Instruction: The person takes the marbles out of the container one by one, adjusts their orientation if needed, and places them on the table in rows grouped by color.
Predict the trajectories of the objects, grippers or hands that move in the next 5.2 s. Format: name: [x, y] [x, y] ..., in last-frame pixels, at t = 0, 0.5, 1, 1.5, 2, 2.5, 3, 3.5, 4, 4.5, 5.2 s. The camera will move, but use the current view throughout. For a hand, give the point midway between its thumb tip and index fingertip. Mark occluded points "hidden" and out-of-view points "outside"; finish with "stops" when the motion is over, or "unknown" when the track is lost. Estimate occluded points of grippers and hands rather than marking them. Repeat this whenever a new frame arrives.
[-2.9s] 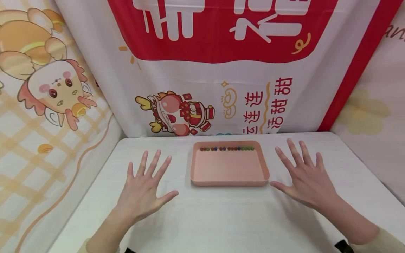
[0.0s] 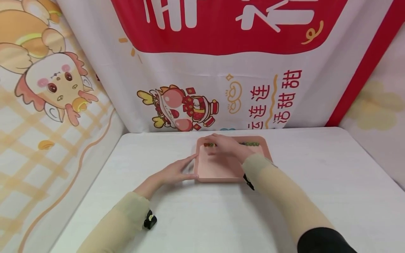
brown glass marble: [208, 145] [208, 145] hidden hidden hidden hidden [217, 146] [220, 147] [223, 156] [218, 178] [209, 196]
right hand: [201, 146] [198, 148] [199, 150] [198, 152] [201, 154] [204, 153] [213, 147] [215, 149] [219, 159] [214, 179] [205, 197]

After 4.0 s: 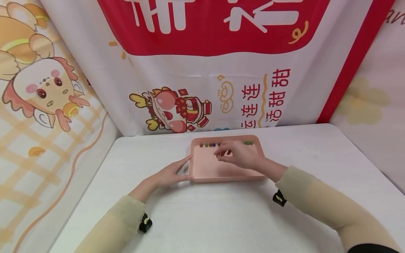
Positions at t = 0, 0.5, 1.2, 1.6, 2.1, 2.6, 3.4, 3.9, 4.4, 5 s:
brown glass marble: [216, 155] [212, 177] [203, 196] stops
right hand: [213, 159] [207, 179] [199, 197] [199, 198] [199, 199] [198, 199] [202, 191] [207, 170] [210, 149] [203, 144]

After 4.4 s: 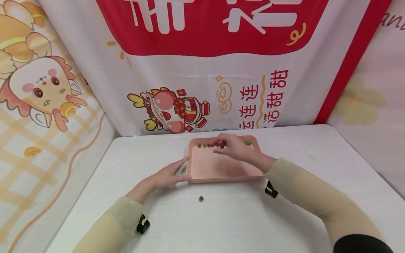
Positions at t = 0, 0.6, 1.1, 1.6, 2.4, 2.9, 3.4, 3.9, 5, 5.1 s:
brown glass marble: [199, 145] [199, 145] [199, 145] [199, 145] [200, 146] hidden hidden hidden [210, 145] [211, 146]
right hand: [208, 149] [201, 145] [196, 147] [194, 147] [197, 149] [199, 150] [202, 153] [201, 152] [206, 146] [207, 147]

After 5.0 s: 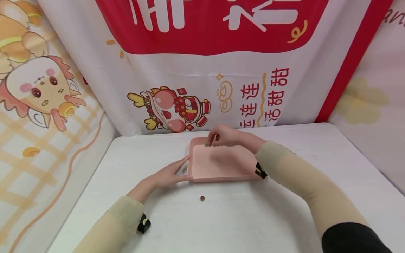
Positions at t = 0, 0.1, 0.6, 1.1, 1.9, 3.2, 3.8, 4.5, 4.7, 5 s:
brown glass marble: [211, 144] [211, 145] [214, 154] [221, 164] [211, 191] [210, 197] stops
right hand: [207, 145] [207, 146] [211, 155] [217, 165] [208, 192] [205, 197] [206, 197] [206, 188] [207, 180] [209, 165]

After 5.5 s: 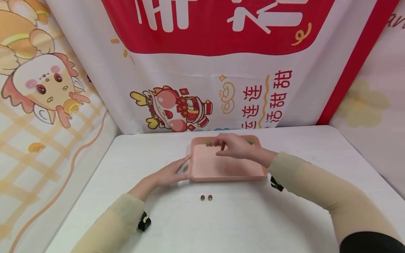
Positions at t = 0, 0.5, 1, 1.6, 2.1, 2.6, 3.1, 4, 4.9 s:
brown glass marble: [211, 144] [211, 144] [211, 144] [210, 147] [212, 150] [213, 150] [215, 147] [222, 157] [223, 186]
right hand: [211, 151] [208, 147] [206, 149] [206, 151] [209, 153] [210, 153] [211, 148] [217, 158] [219, 186]

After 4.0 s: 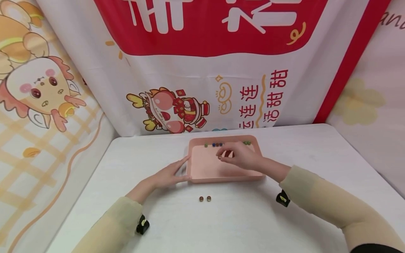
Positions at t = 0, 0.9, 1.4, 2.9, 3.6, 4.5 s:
brown glass marble: [219, 157] [221, 186] [217, 196] hidden [217, 198] [217, 198]
right hand: [215, 159] [217, 186] [213, 198] unknown

